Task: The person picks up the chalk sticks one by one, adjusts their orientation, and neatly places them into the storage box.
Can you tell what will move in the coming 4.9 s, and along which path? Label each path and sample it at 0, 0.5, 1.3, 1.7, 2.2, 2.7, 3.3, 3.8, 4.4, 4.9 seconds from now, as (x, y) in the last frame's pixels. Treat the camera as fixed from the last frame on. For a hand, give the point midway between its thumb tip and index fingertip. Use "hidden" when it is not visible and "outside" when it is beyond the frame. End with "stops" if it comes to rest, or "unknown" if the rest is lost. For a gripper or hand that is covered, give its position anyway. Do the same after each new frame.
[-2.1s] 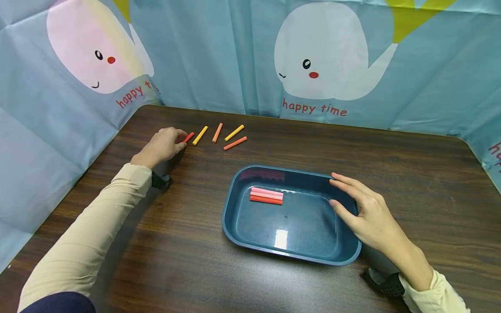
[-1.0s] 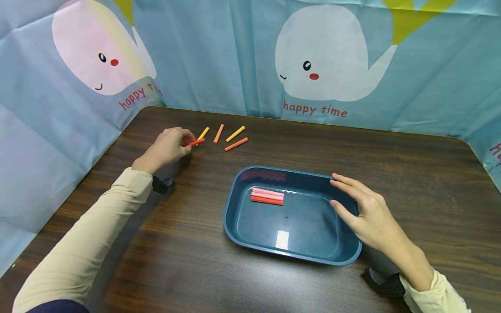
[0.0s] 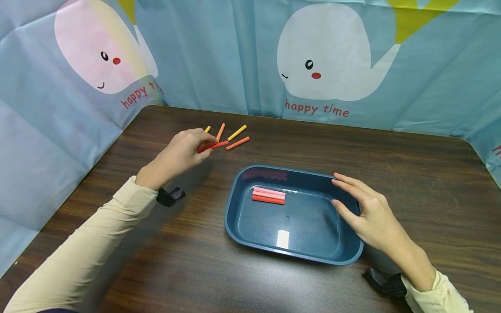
red chalk stick: (216, 146) (230, 156) (262, 182) (269, 193) (270, 198) (271, 200) (269, 203) stops
left hand: (206, 148) (222, 159) (256, 186) (262, 195) (265, 199) (268, 201) (264, 205) (268, 201) (259, 179) (247, 161)

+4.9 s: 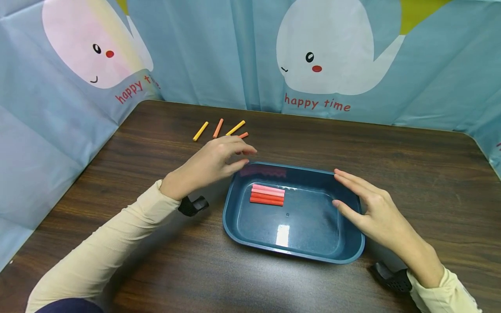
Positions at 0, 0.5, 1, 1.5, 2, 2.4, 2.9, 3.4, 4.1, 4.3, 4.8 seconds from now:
yellow chalk stick: (200, 130) (200, 130) (200, 130) (202, 129) (203, 129) (203, 133) (203, 137) (208, 138) (217, 143) (219, 144) (227, 146)
left hand: (245, 159) (226, 142) (207, 132) (198, 131) (195, 132) (194, 135) (191, 138) (197, 140) (206, 144) (208, 146) (219, 149)

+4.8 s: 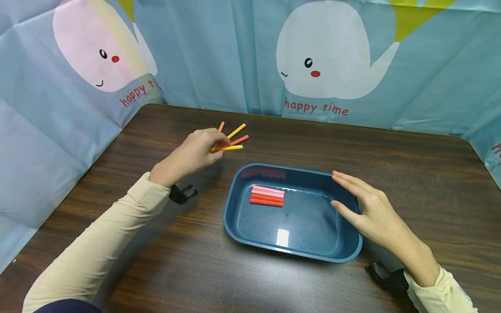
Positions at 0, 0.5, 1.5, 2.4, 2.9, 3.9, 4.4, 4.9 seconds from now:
yellow chalk stick: (229, 148) (242, 158) (267, 190) (268, 206) stops
left hand: (220, 151) (233, 162) (259, 193) (261, 207) (262, 208) (260, 178) (251, 162) (243, 145)

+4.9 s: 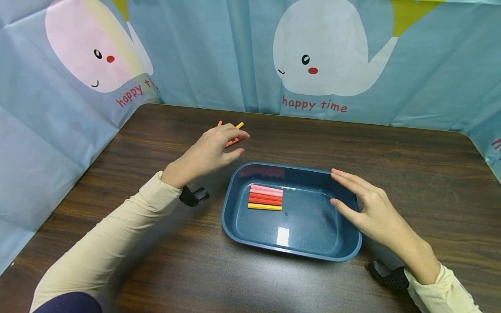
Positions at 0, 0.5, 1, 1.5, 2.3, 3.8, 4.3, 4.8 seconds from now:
yellow chalk stick: (239, 126) (239, 126) (239, 126) (237, 128) (237, 130) (241, 129) (244, 133) (248, 139)
left hand: (240, 144) (230, 135) (230, 129) (230, 124) (231, 130) (234, 131) (238, 134) (242, 142)

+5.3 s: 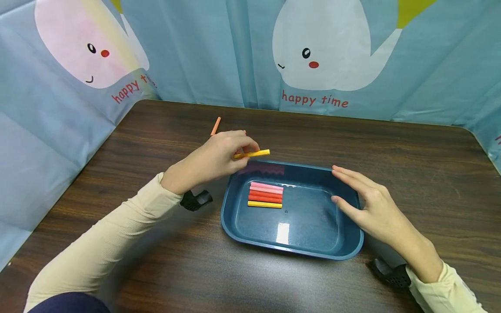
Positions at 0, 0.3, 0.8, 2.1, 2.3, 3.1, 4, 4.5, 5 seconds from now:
yellow chalk stick: (253, 154) (255, 165) (261, 187) (267, 208) stops
left hand: (247, 156) (249, 168) (256, 191) (261, 210) (260, 210) (265, 199) (240, 147) (236, 136) (236, 132)

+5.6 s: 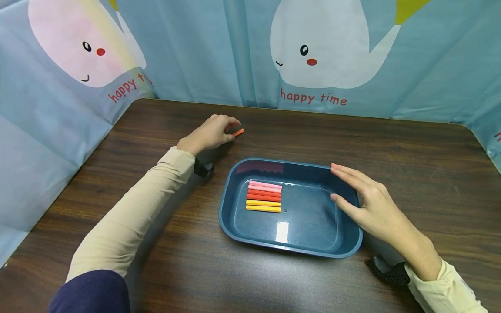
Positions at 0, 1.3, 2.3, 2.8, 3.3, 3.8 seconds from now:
orange chalk stick: (236, 134) (235, 133) (240, 136) (249, 157) (256, 175) (264, 199)
left hand: (232, 132) (231, 134) (235, 137) (247, 158) (255, 177) (261, 200)

